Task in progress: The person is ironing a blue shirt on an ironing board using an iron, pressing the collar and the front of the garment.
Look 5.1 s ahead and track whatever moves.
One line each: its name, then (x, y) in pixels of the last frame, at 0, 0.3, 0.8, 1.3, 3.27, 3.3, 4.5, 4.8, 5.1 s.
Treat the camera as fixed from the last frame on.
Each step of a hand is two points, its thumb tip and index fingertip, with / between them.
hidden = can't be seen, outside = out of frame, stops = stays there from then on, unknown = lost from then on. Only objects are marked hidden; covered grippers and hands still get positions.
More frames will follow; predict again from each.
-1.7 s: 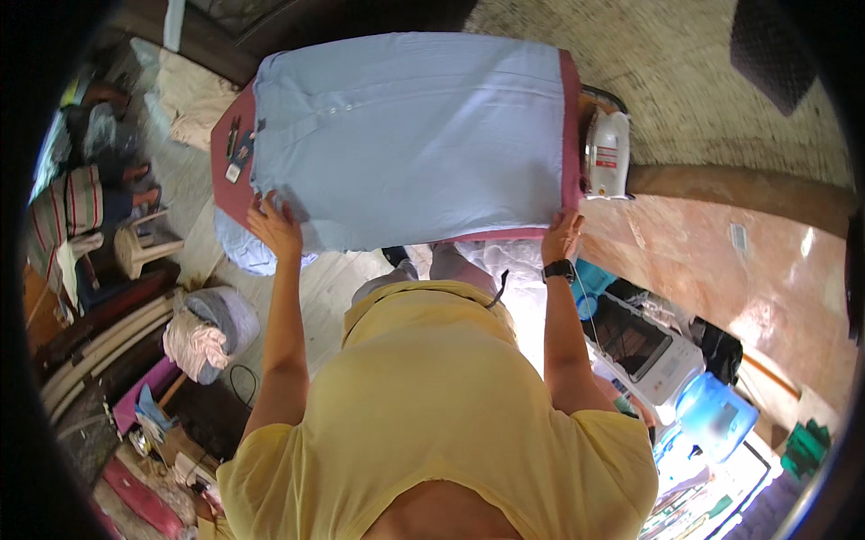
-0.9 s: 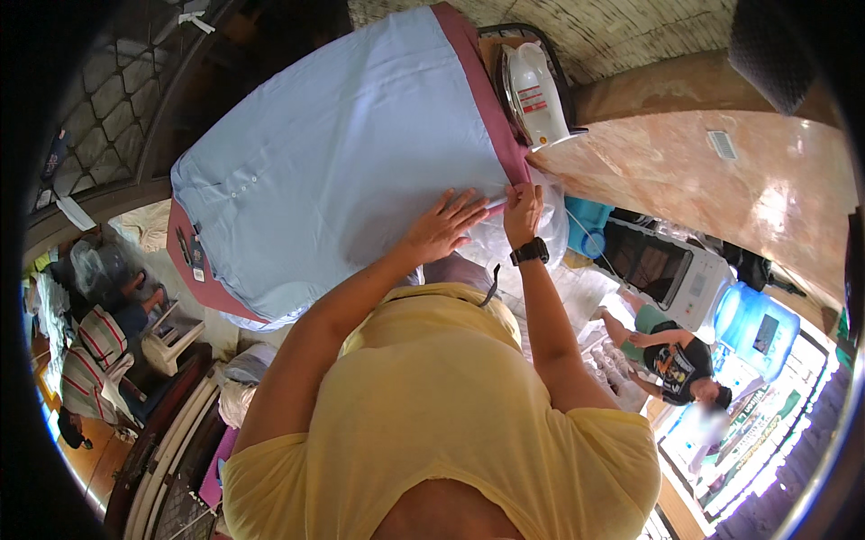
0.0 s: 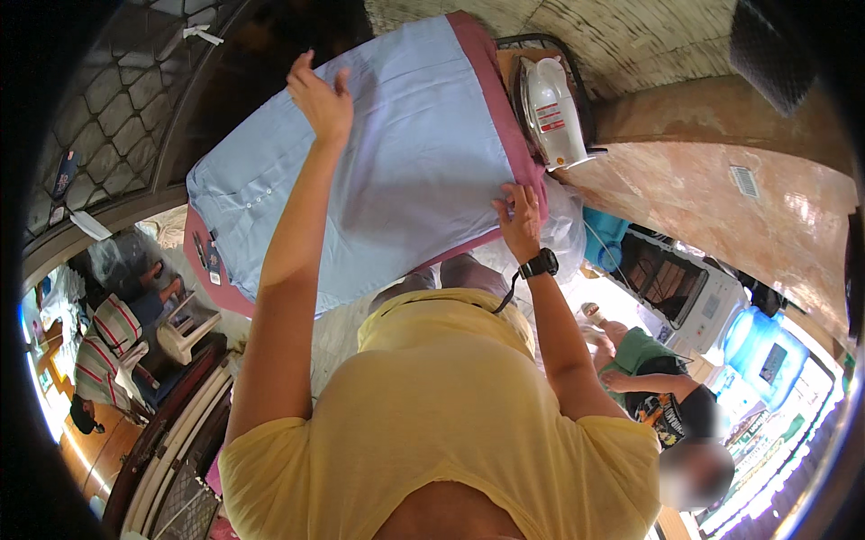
white clothes iron: (551, 112) (551, 112) (497, 130) (503, 180) (407, 157) (397, 160) (268, 256) (246, 237) (242, 241)
light blue buttoned shirt: (372, 165) (355, 173) (355, 173) (355, 173) (346, 177) (342, 180) (311, 186) (302, 194) (301, 195)
left hand: (353, 76)/(339, 64) (491, 230)/(507, 197) (477, 251)/(490, 230) (306, 243)/(299, 236) (241, 256)/(231, 266) stops
right hand: (499, 203)/(507, 189) (552, 100)/(574, 99) (478, 106)/(517, 108) (486, 179)/(515, 167) (391, 173)/(400, 140) (384, 179)/(391, 146) (259, 277)/(263, 242) (235, 257)/(242, 227) (233, 260)/(240, 230)

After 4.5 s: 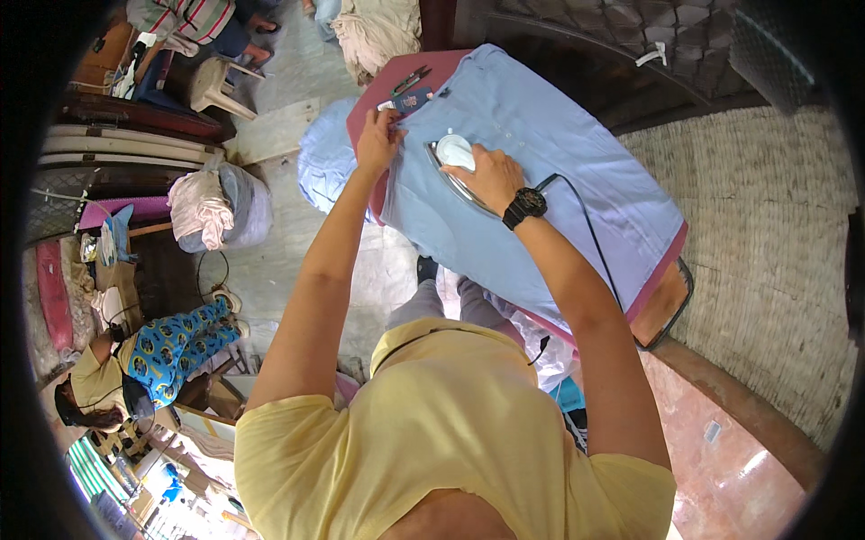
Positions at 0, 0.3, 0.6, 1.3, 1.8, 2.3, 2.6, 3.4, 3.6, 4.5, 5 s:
white clothes iron: (468, 171) (474, 140) (466, 135) (439, 144) (443, 145) (443, 145) (428, 141) (415, 152) (410, 144) (471, 204) (424, 168)
light blue buttoned shirt: (534, 182) (531, 180) (526, 178) (525, 182) (522, 180) (519, 178) (513, 179) (517, 188) (515, 187) (512, 188) (510, 179)
left hand: (405, 134)/(397, 126) (406, 134)/(403, 129) (407, 133)/(397, 120) (383, 124)/(383, 123) (390, 116)/(386, 111) (396, 127)/(389, 129) (381, 139)/(376, 147) (391, 187)/(383, 193) (387, 189)/(381, 199) stops
right hand: (447, 172)/(477, 161) (450, 134)/(481, 131) (445, 132)/(475, 128) (419, 146)/(445, 133) (425, 147)/(453, 136) (425, 148)/(453, 137) (413, 139)/(439, 126) (397, 159)/(419, 137) (395, 158)/(418, 137) (451, 210)/(471, 192) (399, 163)/(431, 159)

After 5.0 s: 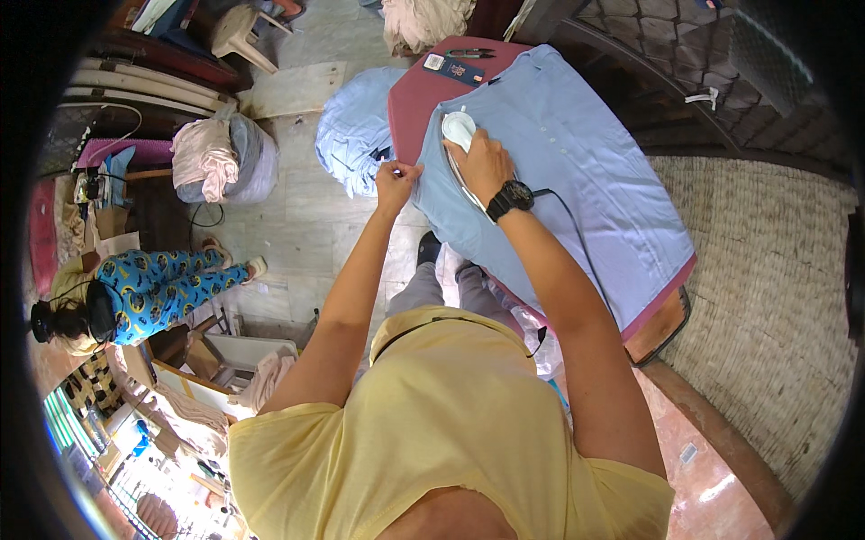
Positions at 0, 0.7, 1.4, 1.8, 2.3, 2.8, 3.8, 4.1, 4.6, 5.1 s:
white clothes iron: (468, 154) (506, 161) (487, 123) (476, 123) (461, 160) (571, 267) (583, 314) (585, 313) (566, 301) (614, 317)
light blue buttoned shirt: (547, 182) (553, 183) (553, 180) (551, 182) (552, 187) (550, 194) (560, 211) (555, 209) (555, 208) (562, 211)
left hand: (419, 168)/(409, 177) (441, 113)/(421, 111) (439, 109)/(430, 106) (435, 110)/(426, 107) (429, 104)/(426, 104) (425, 159)/(409, 158) (426, 156)/(401, 157) (426, 156)/(410, 151) (427, 154)/(406, 149) (483, 309)/(485, 303)
right hand: (444, 144)/(475, 146) (486, 149)/(515, 148) (471, 115)/(498, 116) (459, 115)/(486, 113) (448, 166)/(470, 150) (553, 269)/(571, 252) (593, 317)/(592, 326) (584, 312)/(584, 320) (565, 291)/(564, 307) (644, 303)/(637, 310)

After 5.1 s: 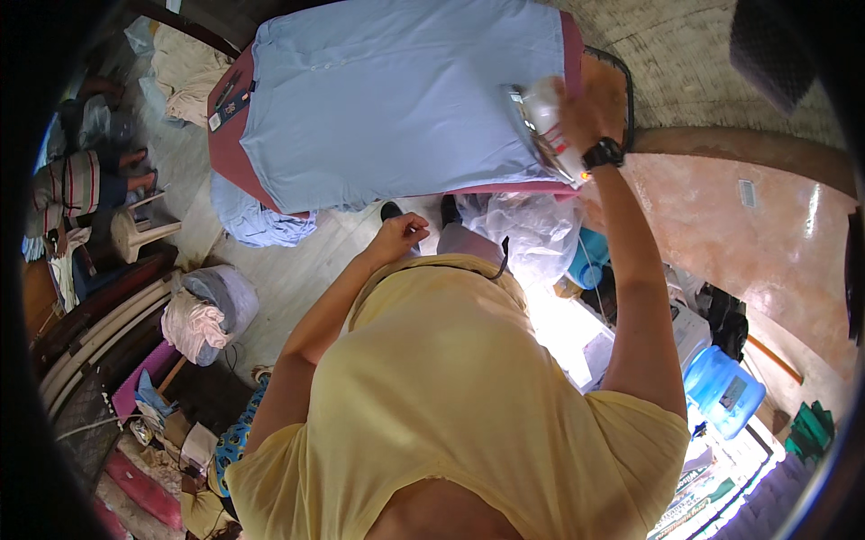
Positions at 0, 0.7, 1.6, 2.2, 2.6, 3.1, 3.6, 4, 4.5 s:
white clothes iron: (547, 130) (607, 113) stops
light blue buttoned shirt: (403, 99) (415, 112) (416, 115) (410, 109) (408, 111) (410, 106) (412, 97) stops
left hand: (425, 231)/(424, 225) (435, 194)/(440, 199) (440, 220)/(435, 206) (471, 189)/(479, 176) (478, 190)/(485, 177) (482, 188)/(483, 184) (531, 200)/(543, 180) (534, 203)/(545, 182) (543, 184)/(541, 176)
right hand: (550, 90)/(561, 104) (604, 76)/(616, 98) (483, 192)/(487, 188) (488, 196)/(488, 195) (489, 219)/(492, 221) (551, 173)/(560, 176) (546, 179)/(557, 183) (546, 170)/(555, 173) (533, 156)/(544, 157)

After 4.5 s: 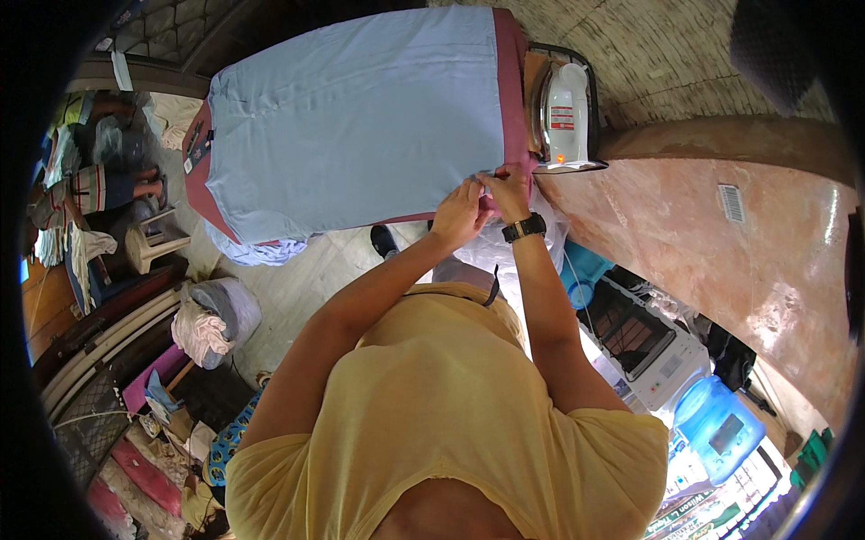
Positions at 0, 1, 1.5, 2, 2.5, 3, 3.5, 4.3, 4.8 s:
white clothes iron: (565, 113) (564, 113) (479, 149) (493, 191) (447, 169) (425, 177) (437, 170) (444, 147) (280, 169)
left hand: (485, 205)/(481, 197) (487, 230)/(505, 201) (470, 243)/(486, 220) (391, 203)/(381, 171) (386, 205)/(372, 172) (354, 224)/(336, 197) (239, 213)/(225, 222) (222, 178)/(222, 186) (227, 177)/(223, 186)
right hand: (479, 175)/(495, 174) (563, 82)/(585, 88) (463, 128)/(493, 131) (478, 187)/(506, 178) (424, 195)/(442, 163) (403, 202)/(417, 170) (407, 181)/(422, 160) (435, 132)/(452, 141) (254, 177)/(279, 167)

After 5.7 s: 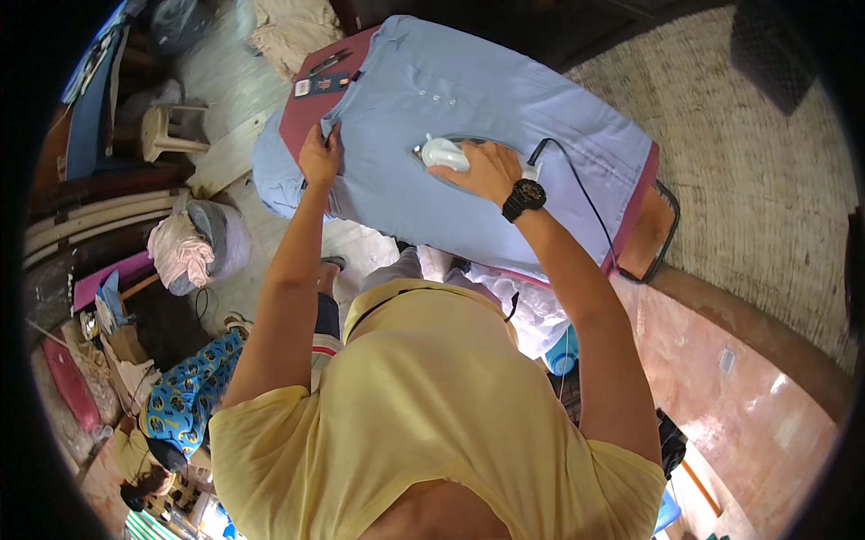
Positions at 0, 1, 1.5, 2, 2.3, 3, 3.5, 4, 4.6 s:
white clothes iron: (469, 161) (343, 143) (560, 212) (594, 234) (605, 238) (622, 250) (647, 234) (646, 240) (647, 246)
left hand: (337, 126)/(323, 133) (287, 172)/(288, 172) (484, 187)/(500, 165) (499, 202)/(511, 173) (497, 201)/(511, 173) (490, 197)/(503, 169) (371, 159)/(351, 142) (325, 152)/(303, 155) (322, 165)/(310, 170)
right hand: (439, 156)/(470, 146) (315, 161)/(346, 138) (560, 194)/(575, 211) (617, 217)/(623, 227) (624, 223)/(625, 241) (648, 232)/(648, 248) (670, 210)/(669, 232) (662, 231)/(676, 239) (590, 256)/(594, 258)

